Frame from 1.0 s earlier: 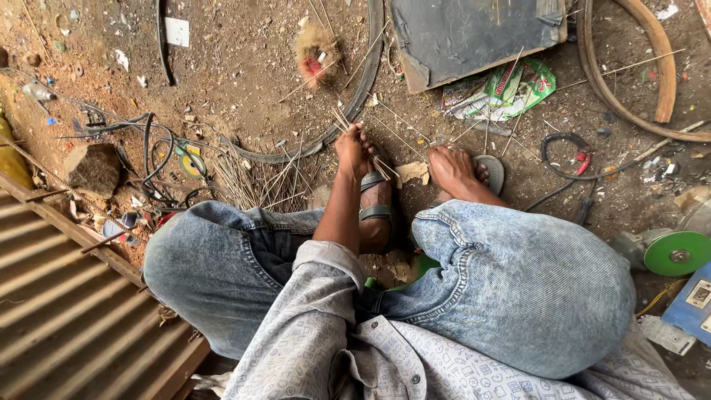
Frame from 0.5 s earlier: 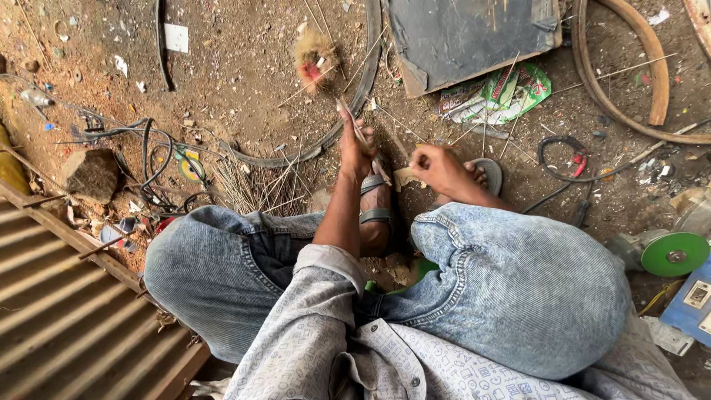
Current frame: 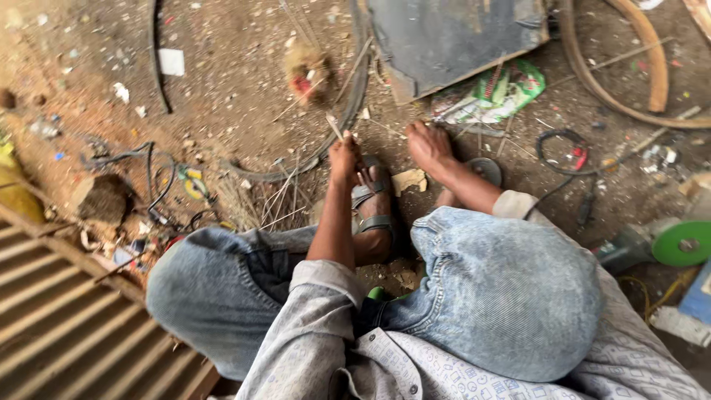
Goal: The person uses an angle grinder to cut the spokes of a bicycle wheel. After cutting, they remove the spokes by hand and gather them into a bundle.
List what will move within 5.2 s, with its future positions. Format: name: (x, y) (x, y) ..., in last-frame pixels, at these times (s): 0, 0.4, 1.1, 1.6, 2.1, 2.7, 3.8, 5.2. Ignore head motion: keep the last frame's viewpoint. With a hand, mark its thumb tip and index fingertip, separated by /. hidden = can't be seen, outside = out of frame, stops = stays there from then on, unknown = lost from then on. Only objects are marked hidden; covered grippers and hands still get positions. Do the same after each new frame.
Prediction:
bundle of metal spokes: (345, 147) (379, 144) (419, 114) (413, 145) (414, 142) (411, 143) (422, 152) (426, 143)
thin metal spoke: (391, 130) (413, 150) hidden hidden hidden hidden hidden hidden
thin metal spoke: (495, 80) (495, 80) (529, 81) hidden hidden hidden hidden hidden
thin metal spoke: (504, 138) (504, 138) hidden hidden (488, 138) hidden hidden hidden
left hand: (348, 129)/(353, 143) (384, 134)/(388, 135) (427, 119)/(429, 124) (432, 141)/(425, 155) (425, 136)/(433, 149) (423, 141)/(420, 158) (432, 141)/(439, 150) (438, 137)/(435, 155)
right hand: (417, 136)/(413, 131) (414, 149)/(416, 148) (497, 106)/(493, 105) (491, 115)/(491, 113) (485, 137)/(484, 134) (472, 111)/(470, 117) (507, 158)/(506, 150) (497, 136)/(496, 137)

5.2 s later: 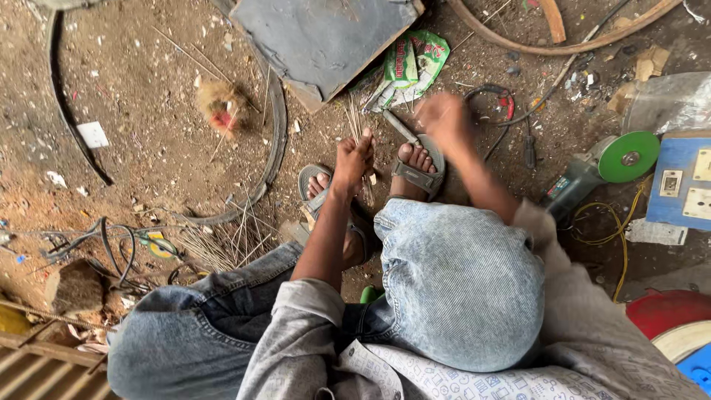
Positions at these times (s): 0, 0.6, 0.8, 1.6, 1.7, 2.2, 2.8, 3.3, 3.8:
bundle of metal spokes: (358, 142) (364, 148) (369, 143) (326, 116) (328, 95) (300, 7) outside (355, 1) (268, 13)
left hand: (367, 132)/(370, 150) (371, 137)/(371, 137) (375, 130)/(380, 136) (331, 105)/(344, 134) (327, 92)/(341, 116) outside (186, 57)/(159, 31) (277, 117)/(265, 96) (270, 87)/(267, 83)
right hand: (423, 115)/(421, 116) (450, 91)/(450, 101) (408, 150)/(407, 152) (371, 156)/(364, 151) (370, 142)/(363, 138) (318, 34)/(306, 21) outside/(332, 8) (329, 20)/(362, 36) (263, 43)/(281, 61)

